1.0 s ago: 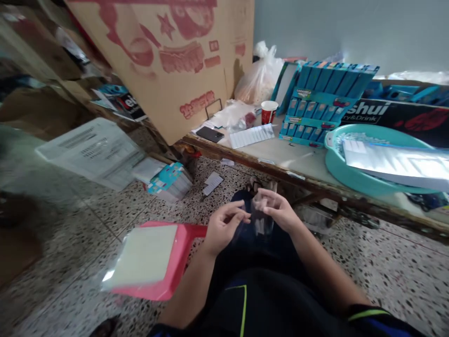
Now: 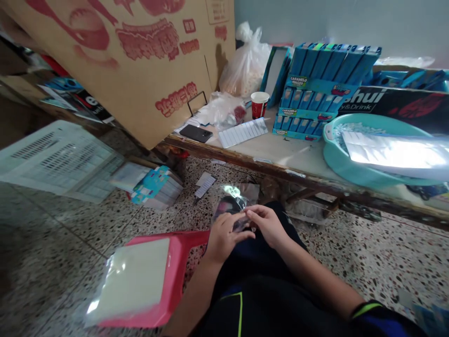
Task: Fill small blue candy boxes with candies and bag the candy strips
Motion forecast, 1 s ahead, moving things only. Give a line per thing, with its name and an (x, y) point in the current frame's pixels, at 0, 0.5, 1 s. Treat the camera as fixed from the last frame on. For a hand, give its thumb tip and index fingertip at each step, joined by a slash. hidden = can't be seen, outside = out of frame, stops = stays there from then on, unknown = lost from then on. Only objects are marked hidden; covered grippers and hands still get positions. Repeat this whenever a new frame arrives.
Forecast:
left hand: (250, 229)/(244, 221) (235, 222)/(239, 218) (247, 239)/(259, 239)
right hand: (245, 211)/(243, 212) (249, 213)/(257, 215) (243, 220)/(235, 211)

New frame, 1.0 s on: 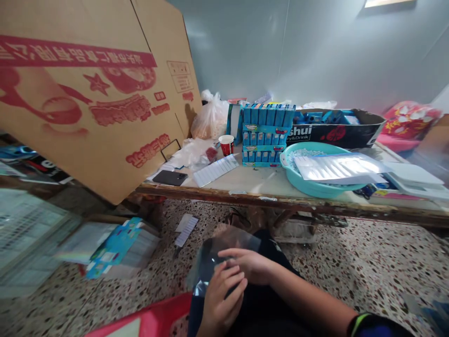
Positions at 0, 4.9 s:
clear plastic bag: (223, 255) (197, 269)
left hand: (236, 289)/(247, 284) (171, 269)/(174, 260)

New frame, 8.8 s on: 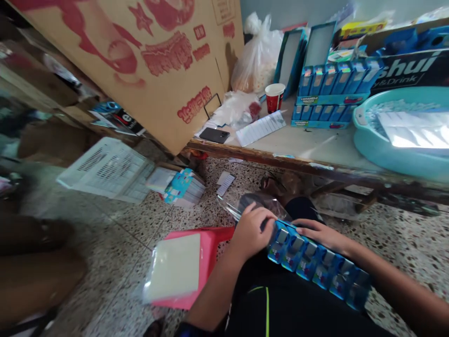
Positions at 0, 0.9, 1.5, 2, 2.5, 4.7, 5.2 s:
clear plastic bag: (253, 205) (250, 207) (252, 212) (260, 208) (270, 187) (250, 197) (243, 215)
blue tray of candy boxes: (318, 264) (320, 267) (315, 260) (316, 259) (311, 240) (254, 221) (244, 222)
left hand: (272, 222)/(277, 224) (272, 237)/(281, 234) (262, 236)/(270, 223) (258, 239)/(262, 229) (270, 208)/(274, 202) (243, 210)/(239, 198) (231, 220)/(232, 210)
right hand: (293, 229)/(287, 227) (295, 232)/(283, 225) (292, 231)/(280, 227) (298, 229)/(288, 223) (299, 217)/(290, 206) (255, 199)/(252, 191) (251, 216)/(250, 199)

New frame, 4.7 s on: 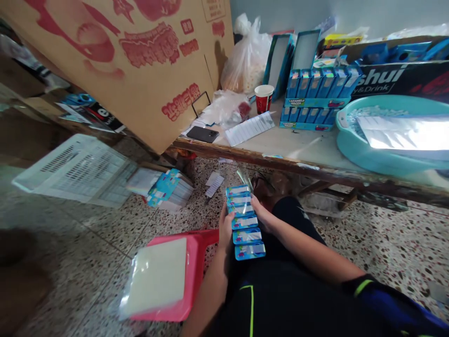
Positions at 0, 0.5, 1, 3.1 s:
clear plastic bag: (241, 198) (233, 217) (234, 221) (239, 226)
blue tray of candy boxes: (245, 223) (235, 223) (235, 222) (239, 224)
left hand: (234, 212)/(230, 199) (221, 223)/(223, 212) (225, 230)/(223, 222) unknown
right hand: (246, 200)/(242, 192) (241, 217)/(241, 201) (248, 224)/(240, 205) (256, 256)/(256, 260)

